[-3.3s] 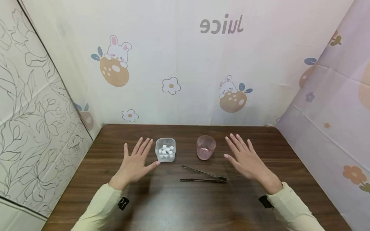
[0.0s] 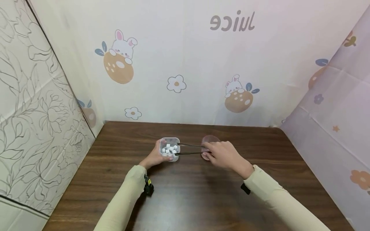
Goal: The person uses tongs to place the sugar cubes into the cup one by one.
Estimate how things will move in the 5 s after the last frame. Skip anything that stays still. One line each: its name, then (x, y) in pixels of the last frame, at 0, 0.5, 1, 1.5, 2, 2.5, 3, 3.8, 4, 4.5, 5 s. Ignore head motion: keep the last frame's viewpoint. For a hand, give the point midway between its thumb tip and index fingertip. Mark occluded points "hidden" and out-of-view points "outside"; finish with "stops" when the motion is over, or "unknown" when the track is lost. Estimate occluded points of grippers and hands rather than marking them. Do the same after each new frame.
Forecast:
dark metal tongs: (194, 150) (186, 144) (180, 144) (177, 143) (177, 142) (178, 143) (181, 142) (192, 142) (196, 141) (213, 138) (226, 141)
white sugar cube: hidden hidden (168, 145) (168, 145) (168, 145) (168, 145) (168, 144) (175, 143) (180, 142) (196, 137) (209, 140)
right hand: (209, 150) (197, 143) (196, 145) (194, 144) (193, 143) (195, 143) (197, 144) (210, 143) (212, 142) (232, 141) (244, 144)

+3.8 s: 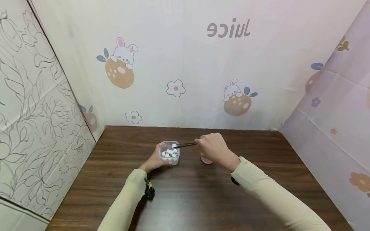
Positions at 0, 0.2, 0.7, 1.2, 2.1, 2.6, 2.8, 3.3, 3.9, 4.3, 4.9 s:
dark metal tongs: (191, 144) (195, 143) (211, 140) (224, 143) (220, 148) (216, 149) (216, 148) (217, 147) (221, 142) (213, 141) (192, 144)
white sugar cube: (174, 146) (179, 144) (195, 140) (208, 142) (207, 150) (206, 152) (206, 153) (206, 155) (206, 155) (206, 155) hidden
right hand: (209, 146) (211, 145) (230, 143) (243, 147) (236, 149) (231, 149) (230, 150) (233, 148) (238, 145) (229, 144) (205, 144)

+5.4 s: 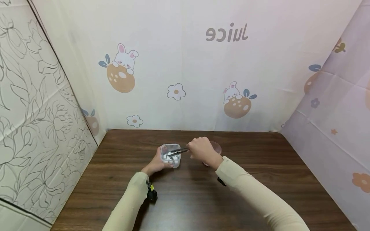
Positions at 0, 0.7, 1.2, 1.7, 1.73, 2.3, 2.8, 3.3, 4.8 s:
dark metal tongs: (182, 151) (175, 152) (174, 153) (174, 153) (174, 153) (178, 150) (185, 148) (193, 144) (226, 146)
white sugar cube: hidden (165, 155) (165, 155) (164, 156) (164, 156) (166, 153) (172, 151) (179, 145) (211, 145)
right hand: (196, 152) (192, 153) (189, 153) (189, 153) (189, 153) (193, 154) (201, 150) (209, 145) (242, 148)

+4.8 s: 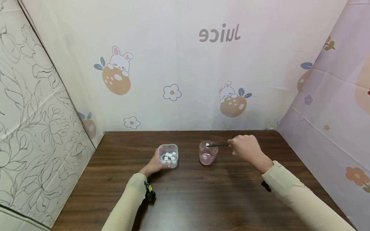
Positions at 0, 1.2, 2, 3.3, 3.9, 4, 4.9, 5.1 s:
dark metal tongs: (222, 144) (216, 149) (215, 142) (187, 147) (176, 153) (176, 154) (173, 155) (172, 155)
white sugar cube: (208, 144) (205, 151) (207, 154) stops
right hand: (237, 146) (232, 151) (232, 144) (202, 148) (193, 155) (191, 155) (187, 155) (186, 154)

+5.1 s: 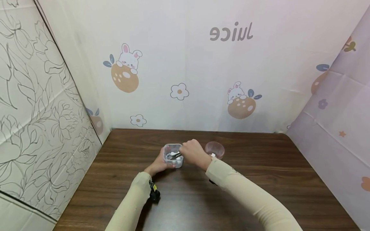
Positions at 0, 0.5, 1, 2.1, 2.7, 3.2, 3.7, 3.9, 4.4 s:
dark metal tongs: (177, 155) (176, 157) (178, 156) (195, 146) (214, 143) (227, 147) (224, 152) stops
white sugar cube: hidden (172, 157) (172, 157) (180, 148) (198, 143) (212, 147) (211, 157) stops
right hand: (192, 155) (191, 156) (192, 155) (212, 147) (230, 144) (245, 150) (241, 151) stops

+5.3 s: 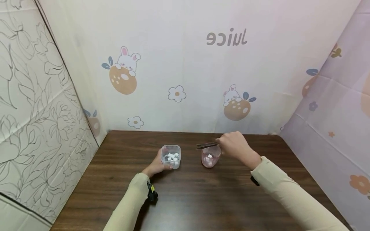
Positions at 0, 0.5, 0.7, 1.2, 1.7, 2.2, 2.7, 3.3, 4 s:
dark metal tongs: (212, 144) (190, 149) (184, 150) (178, 153) (177, 154) (175, 154) (175, 153) (179, 146) (191, 143)
white sugar cube: hidden hidden hidden hidden hidden (168, 157) (167, 157) (168, 151) (178, 148)
right hand: (229, 146) (207, 150) (202, 150) (195, 151) (192, 151) (188, 151) (190, 149) (196, 149) (209, 144)

